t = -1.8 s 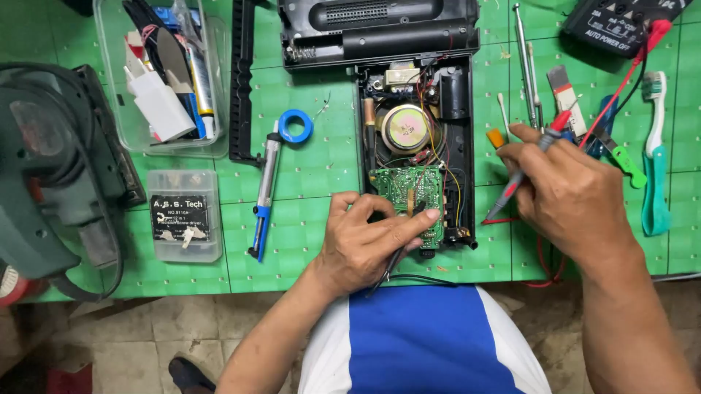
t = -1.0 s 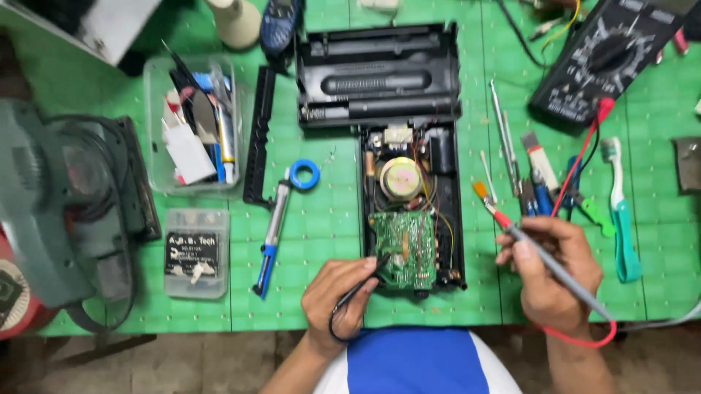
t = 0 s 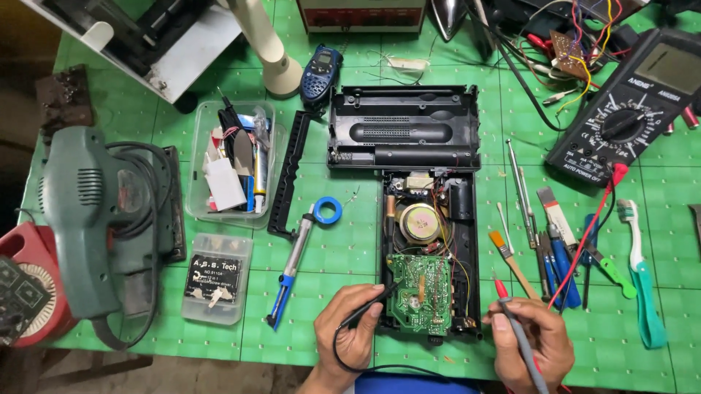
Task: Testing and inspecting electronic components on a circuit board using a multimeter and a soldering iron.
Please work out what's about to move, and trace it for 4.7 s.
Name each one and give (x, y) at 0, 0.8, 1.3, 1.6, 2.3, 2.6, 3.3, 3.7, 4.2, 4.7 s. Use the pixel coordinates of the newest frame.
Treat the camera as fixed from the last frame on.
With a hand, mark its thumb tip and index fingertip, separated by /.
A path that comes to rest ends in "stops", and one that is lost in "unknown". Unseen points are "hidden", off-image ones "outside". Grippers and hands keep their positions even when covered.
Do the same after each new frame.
black multimeter probe: (370, 303) (374, 307) (372, 307) (370, 303) (376, 301) (375, 303) (355, 312) (357, 309) (364, 318) (372, 315)
left hand: (377, 306)/(380, 291) (379, 312)/(381, 295) (378, 308)/(381, 293) (377, 304)/(379, 290) (377, 307)/(379, 294) (379, 308)/(381, 294) (362, 313)/(365, 299) (363, 313)/(366, 299) (370, 323)/(372, 307) (380, 318)/(382, 302)
right hand: (500, 316)/(514, 307) (495, 318)/(500, 306) (492, 316)/(499, 304) (491, 312)/(501, 305) (491, 317)/(496, 304) (496, 320)/(511, 306) (495, 311)/(511, 300) (494, 318)/(509, 301) (509, 318)/(534, 308) (497, 312)/(513, 300)

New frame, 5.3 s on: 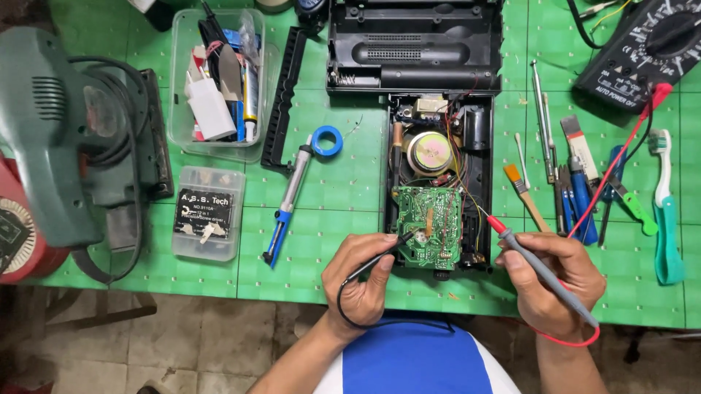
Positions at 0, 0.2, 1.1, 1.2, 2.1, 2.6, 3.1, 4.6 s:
red and grey multimeter probe: (541, 269) (545, 279) (536, 318) (536, 316) (537, 311) (533, 308) stops
black multimeter probe: (380, 255) (375, 264) (405, 300) (405, 300) (404, 296) (402, 295) (403, 296) (408, 298)
left hand: (388, 258)/(392, 244) (385, 265)/(392, 253) (428, 297)/(432, 282) (426, 295)/(431, 283) (427, 289)/(431, 279) (427, 288)/(431, 280) (428, 288)/(432, 280) (430, 287)/(438, 280)
right hand: (509, 256)/(523, 239) (514, 262)/(530, 248) (502, 300)/(506, 295) (503, 300)/(507, 295) (506, 294)/(512, 291) (501, 291)/(504, 287) stops

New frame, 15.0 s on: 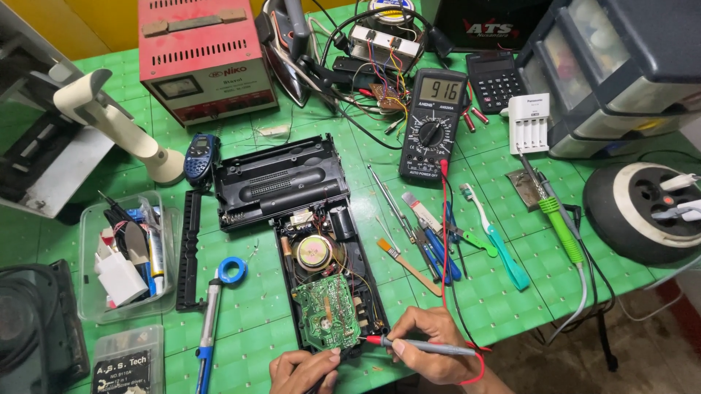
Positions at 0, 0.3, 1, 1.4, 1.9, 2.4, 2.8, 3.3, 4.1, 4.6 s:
red and grey multimeter probe: (419, 346) (419, 346) (421, 346) (420, 346) (420, 344) (422, 345) (423, 345) (427, 343) (427, 334) (427, 343)
black multimeter probe: (323, 375) (323, 376) (323, 379) (320, 380) (319, 380) (312, 385) stops
right hand: (395, 345)/(393, 343) (396, 345)/(394, 342) (395, 344)/(394, 343) (394, 343)/(393, 342) (394, 342)/(393, 341) (394, 344)/(396, 340) (396, 343)/(397, 339) (400, 340)/(403, 337) (402, 333)/(403, 331) (401, 339)/(403, 335)

